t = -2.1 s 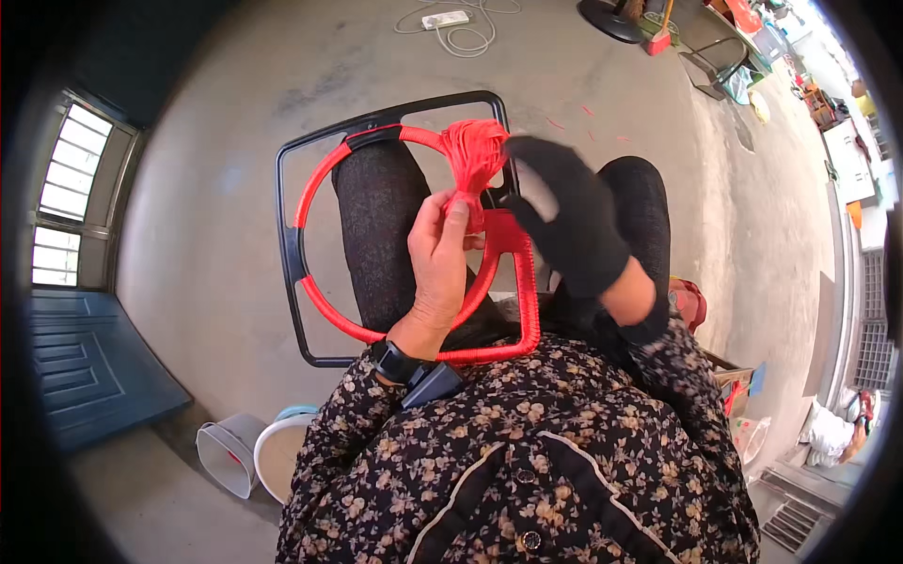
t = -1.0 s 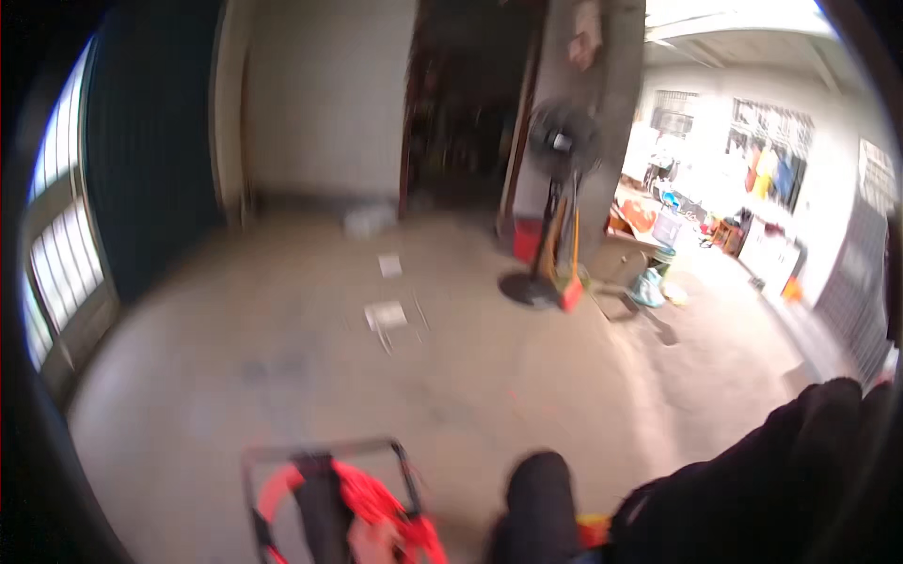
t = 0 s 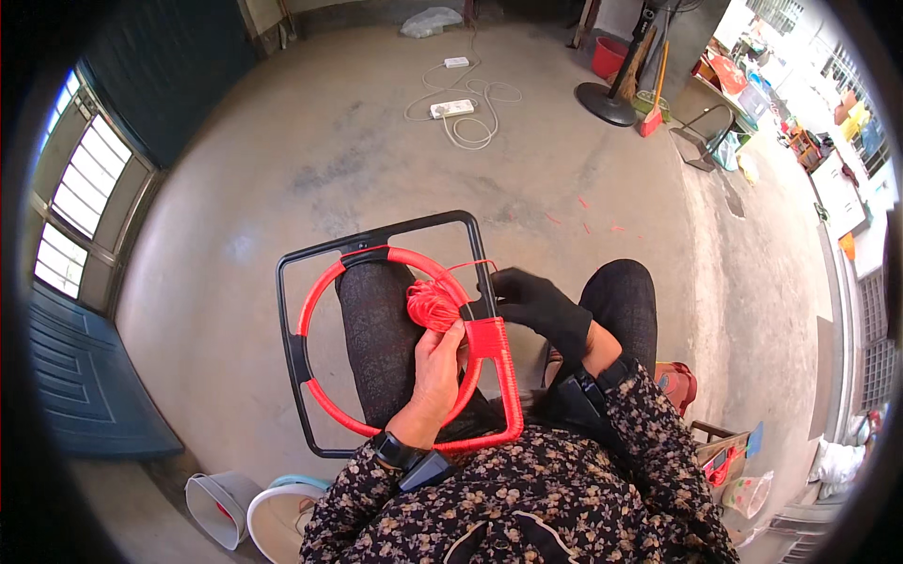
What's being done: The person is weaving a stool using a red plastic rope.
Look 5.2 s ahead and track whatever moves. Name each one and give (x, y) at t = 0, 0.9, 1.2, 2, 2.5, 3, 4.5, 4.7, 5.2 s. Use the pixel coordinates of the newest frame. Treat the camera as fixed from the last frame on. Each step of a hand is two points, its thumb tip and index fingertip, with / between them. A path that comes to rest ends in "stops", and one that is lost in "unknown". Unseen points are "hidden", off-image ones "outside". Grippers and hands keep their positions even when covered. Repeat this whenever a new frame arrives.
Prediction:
bundle of red plastic rope: (437, 305) (628, 328) (551, 342) (698, 314) (570, 357) (452, 315) (558, 308) (546, 313) (546, 338)
left hand: (459, 322)/(465, 315) (480, 324)/(484, 328) (479, 326)/(480, 330) (478, 317)/(481, 326) (467, 322)/(477, 322) (452, 327)/(449, 304) (496, 326)/(508, 322) (502, 332)/(517, 328) (483, 325)/(489, 331)
right hand: (497, 307)/(486, 288) (625, 322)/(624, 301) (527, 334)/(521, 333) (717, 291)/(699, 283) (578, 367)/(569, 342) (485, 332)/(483, 276) (567, 271)/(553, 282) (526, 295)/(527, 306) (519, 327)/(520, 332)

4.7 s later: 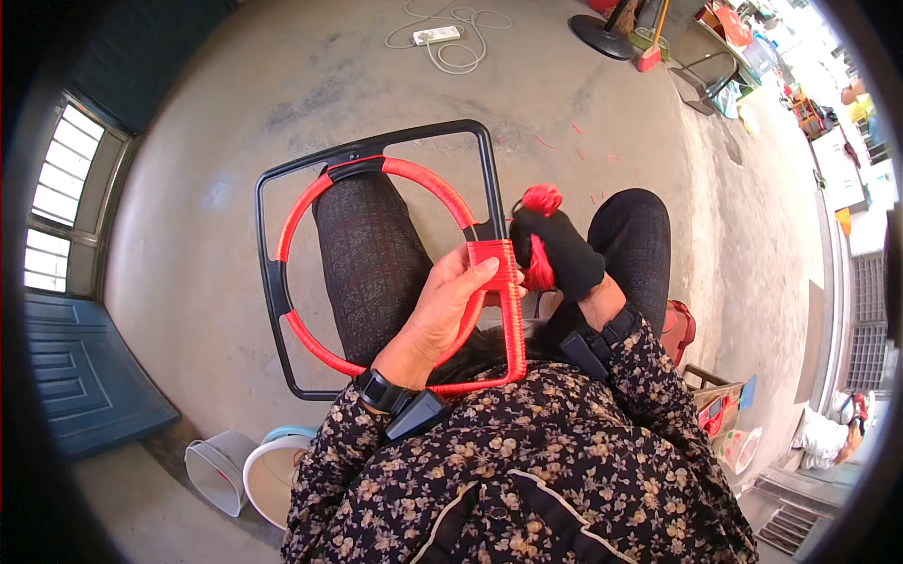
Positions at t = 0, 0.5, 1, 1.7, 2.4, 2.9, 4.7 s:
bundle of red plastic rope: (540, 237) (541, 264) (584, 238) (425, 219) (652, 211) (555, 234) (479, 226)
left hand: (492, 256)/(509, 253) (471, 250)/(478, 256) (450, 236)/(472, 236) (456, 249)/(459, 234) (461, 241)/(462, 231) (464, 241)/(461, 238) (440, 240)/(421, 217)
right hand: (519, 216)/(520, 229) (511, 251)/(512, 257) (570, 216)/(573, 208) (487, 247)/(475, 225) (583, 224)/(573, 206) (534, 218)/(526, 200) (504, 241)/(500, 186)

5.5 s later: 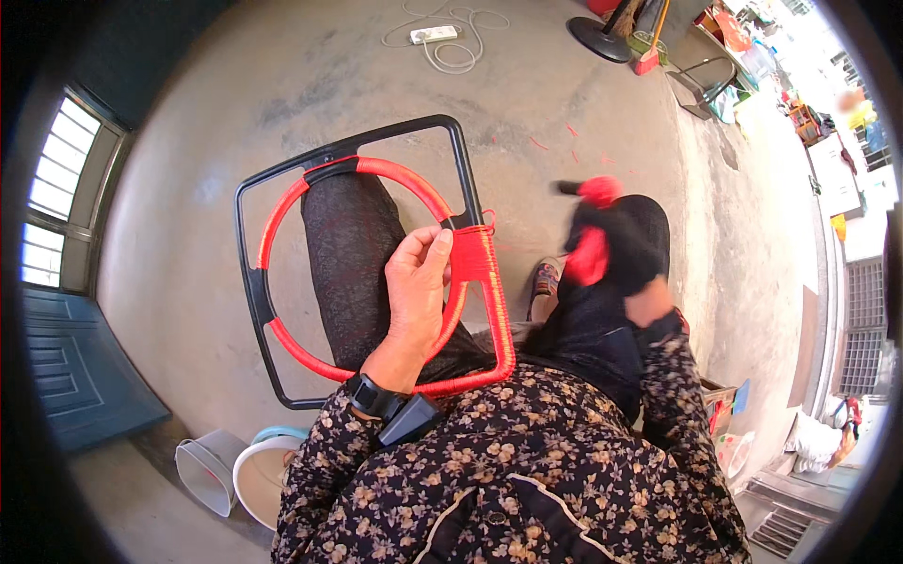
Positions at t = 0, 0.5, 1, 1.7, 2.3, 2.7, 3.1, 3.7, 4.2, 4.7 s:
bundle of red plastic rope: (593, 231) (540, 237) (553, 223) (561, 200) (412, 224) (540, 189) (639, 206) (527, 252) (529, 244) (739, 253)
right hand: (570, 203)/(563, 207) (531, 202)/(510, 204) (565, 184)/(554, 189) (547, 192)/(554, 179) (485, 224)/(479, 204) (554, 193)/(550, 175) (584, 200)/(576, 185) (503, 235)/(504, 247) (504, 222)/(507, 241) (757, 235)/(742, 228)

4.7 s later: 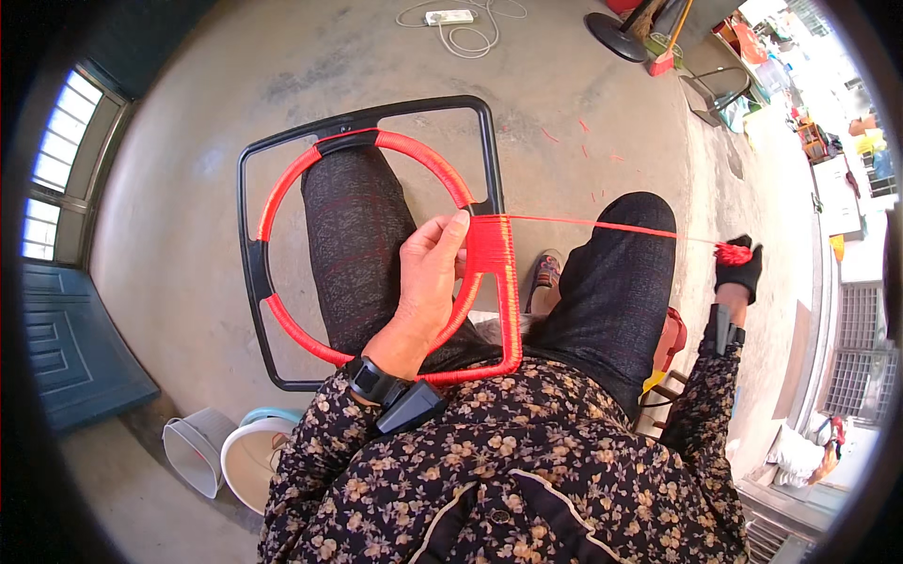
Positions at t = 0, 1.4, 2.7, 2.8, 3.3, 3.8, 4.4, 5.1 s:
black stool frame with red-wrapped ring: (371, 244) (352, 252) (364, 245) (366, 246) (363, 253) stops
bundle of red plastic rope: (734, 254) (613, 190) (549, 212) (538, 214) (524, 237) (583, 212) (410, 204) (663, 176)
left hand: (450, 217)/(457, 226) (430, 220)/(436, 217) (479, 235)/(492, 230) (482, 237)/(494, 231) (446, 221)/(457, 230) (440, 218)/(456, 223) (439, 228)/(443, 212) (443, 218)/(445, 205)
right hand: (753, 237)/(738, 229) (624, 183)/(621, 170) (545, 183)/(540, 191) (522, 190)/(519, 205) (495, 221)/(499, 233) (570, 184)/(571, 182) (487, 204)/(485, 189) (568, 186)/(563, 175)

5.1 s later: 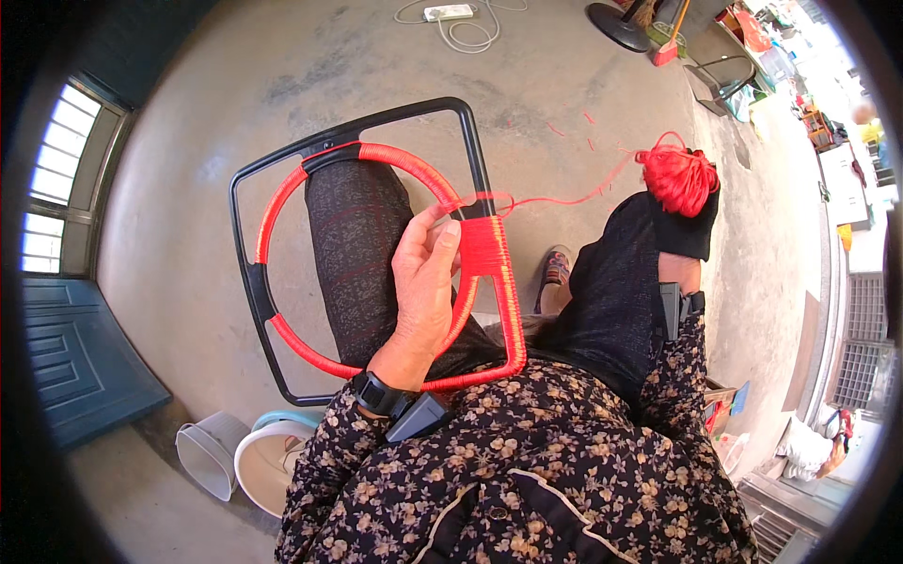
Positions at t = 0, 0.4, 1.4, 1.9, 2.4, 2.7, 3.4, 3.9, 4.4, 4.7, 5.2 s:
bundle of red plastic rope: (677, 178) (540, 246) (752, 249) (517, 293) (454, 236) (537, 208) (664, 194) (555, 231) (546, 220) (536, 241) (537, 240)
left hand: (452, 224)/(454, 209) (453, 224)/(457, 217) (477, 233)/(482, 227) (461, 236)/(474, 227) (441, 238)/(429, 207) (435, 223)/(426, 200) (451, 222)/(455, 213) (452, 223)/(460, 220) (498, 244)/(507, 231) (474, 247)/(469, 234) (474, 245)/(461, 232)
right hand: (580, 188)/(575, 176) (522, 218)/(515, 227) (765, 221)/(744, 211) (509, 293)/(501, 259) (469, 248)/(470, 181) (546, 212)/(547, 179) (670, 171)/(666, 167) (549, 196)/(525, 201) (532, 190)/(528, 200) (506, 216)/(504, 225) (506, 216)/(503, 226)

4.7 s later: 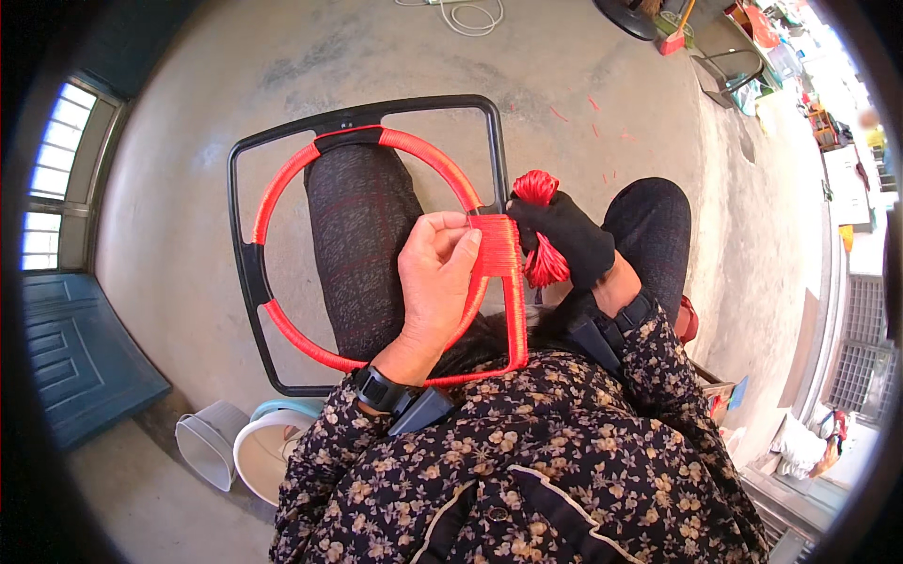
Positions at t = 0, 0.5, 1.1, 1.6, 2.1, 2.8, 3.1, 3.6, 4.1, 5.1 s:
bundle of red plastic rope: (540, 228) (542, 228) (541, 230) (543, 244) (616, 221) (463, 172) (422, 193) (509, 197) (594, 206) (737, 220)
left hand: (477, 234)/(472, 221) (477, 232)/(463, 218) (469, 227)/(462, 214) (464, 217)/(464, 212) (474, 213)/(486, 223) (438, 215)/(442, 193) (453, 228)/(458, 209) (454, 215)/(472, 208) (462, 218)/(467, 201) (503, 237)/(507, 226)
right hand: (510, 202)/(507, 211) (510, 202)/(506, 213) (511, 205)/(505, 212) (513, 221)/(512, 230) (602, 188)/(596, 190) (538, 173)/(528, 172) (521, 187)/(508, 189) (535, 203)/(526, 183) (600, 193)/(572, 185) (738, 188)/(715, 177)

